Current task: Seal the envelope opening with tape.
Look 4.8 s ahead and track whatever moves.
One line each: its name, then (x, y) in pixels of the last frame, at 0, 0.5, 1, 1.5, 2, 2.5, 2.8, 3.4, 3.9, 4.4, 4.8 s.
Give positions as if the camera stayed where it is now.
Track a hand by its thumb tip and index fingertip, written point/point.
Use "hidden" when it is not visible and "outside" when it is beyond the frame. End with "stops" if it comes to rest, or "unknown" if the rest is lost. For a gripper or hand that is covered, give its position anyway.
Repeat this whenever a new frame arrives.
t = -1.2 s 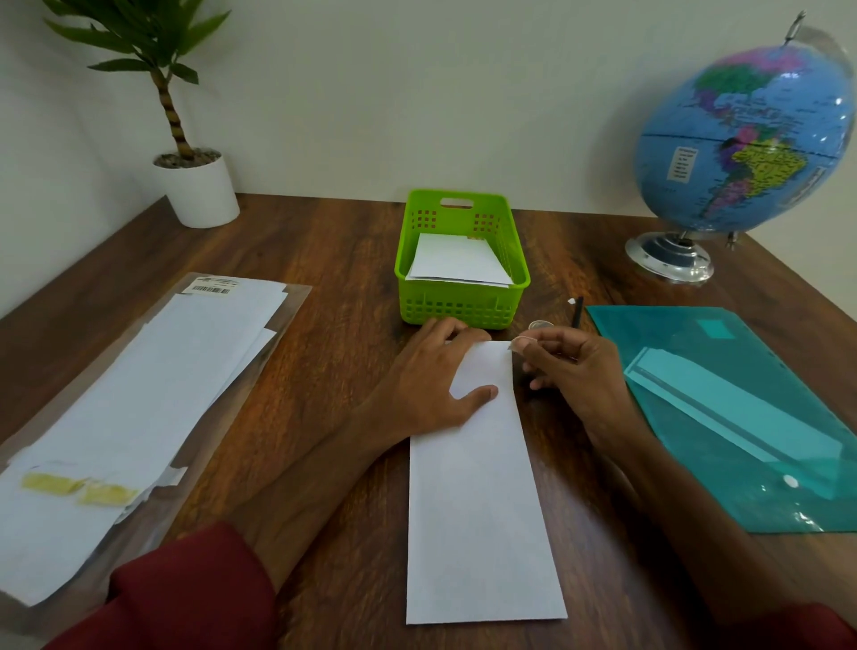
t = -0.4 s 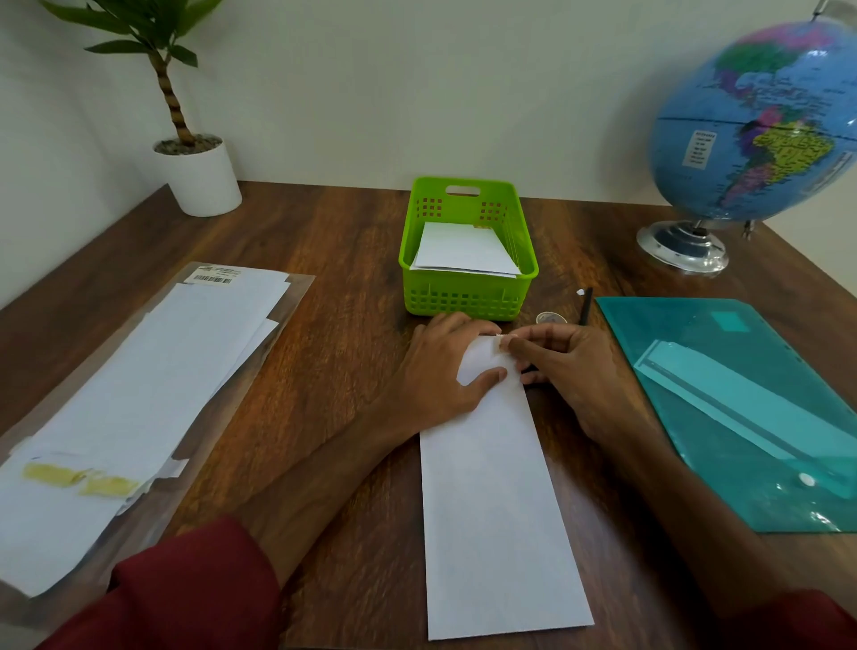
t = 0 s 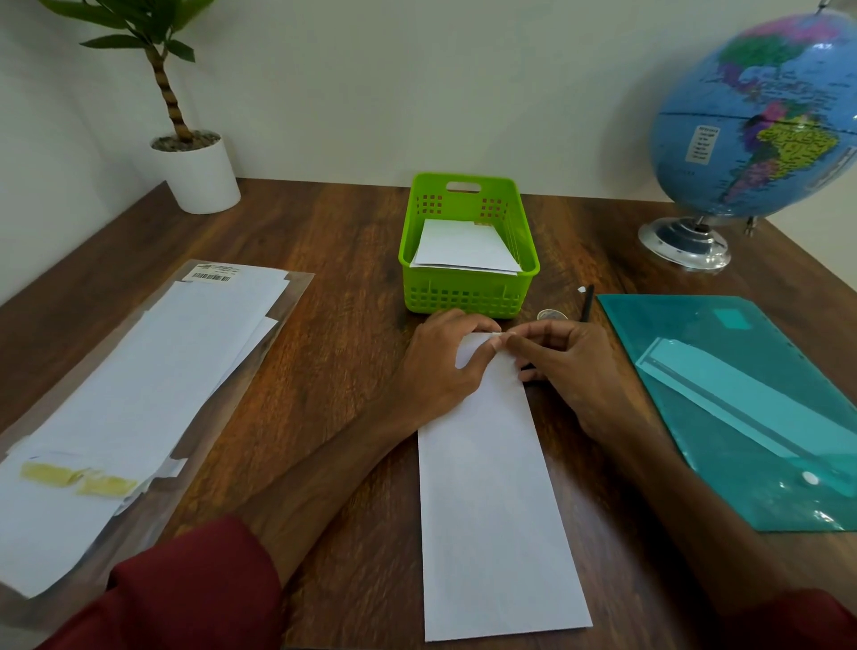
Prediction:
long white envelope: (491, 474) (490, 474) (490, 474) (490, 472) (482, 474) (479, 479) (504, 478) (506, 472) (549, 435) (527, 413) (421, 310)
small piece of yellowish tape: (498, 342) (498, 339) (496, 340) (496, 337) (499, 338) (495, 341) (496, 341) (502, 332) (579, 289) (579, 268) (426, 170)
left hand: (497, 338)/(495, 329) (493, 338)/(492, 326) (492, 336)/(492, 326) (491, 334)/(493, 323) (495, 335)/(497, 323) (486, 327)/(481, 335) (479, 335)/(482, 338) (493, 332)/(482, 332) (529, 336)/(486, 285) (504, 325)/(511, 308) (380, 233)/(379, 233)
right hand: (511, 337)/(504, 333) (510, 333)/(508, 332) (509, 336)/(505, 335) (510, 336)/(513, 332) (516, 335)/(511, 323) (505, 340)/(503, 330) (517, 333)/(506, 326) (513, 338)/(504, 330) (590, 292)/(588, 280) (587, 290)/(593, 267) (458, 462)/(440, 369)

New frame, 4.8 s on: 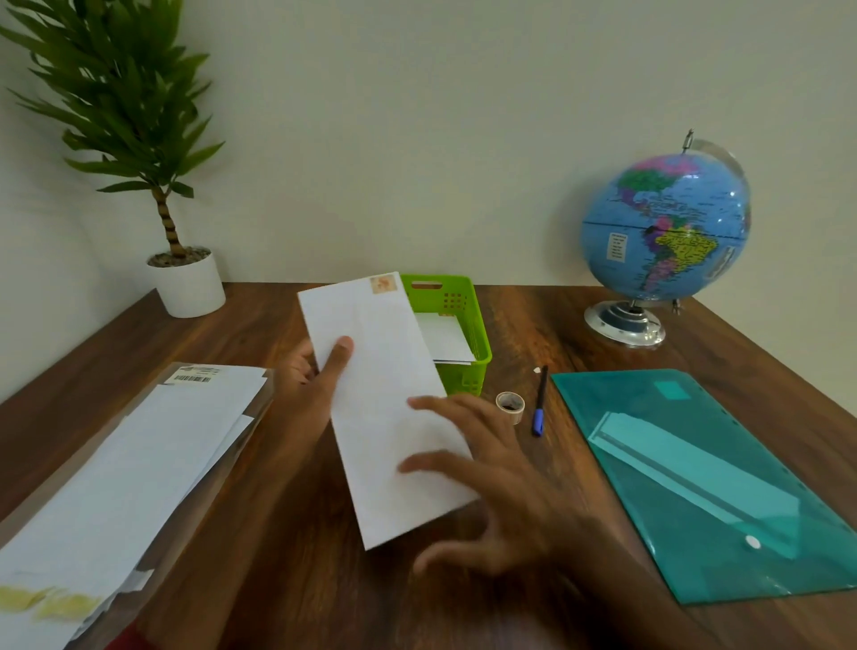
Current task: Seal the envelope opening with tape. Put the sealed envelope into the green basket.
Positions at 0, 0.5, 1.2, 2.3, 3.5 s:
long white envelope: (386, 402) (403, 353) (419, 334) (427, 339) (427, 339)
small piece of yellowish tape: (383, 284) (410, 265) hidden hidden hidden
small tape roll: (509, 407) (509, 407) (509, 407) (509, 407) (358, 515)
black pen with blue cap: (540, 401) (540, 401) (540, 401) hidden (387, 508)
left hand: (345, 338)/(345, 337) (367, 355)/(371, 357) (379, 376)/(374, 343) (415, 403)/(417, 380) (349, 506)/(336, 504)
right hand: (417, 551)/(398, 460) (446, 440)/(429, 412) (438, 375)/(427, 353) (514, 370)/(508, 349) (393, 522)/(382, 508)

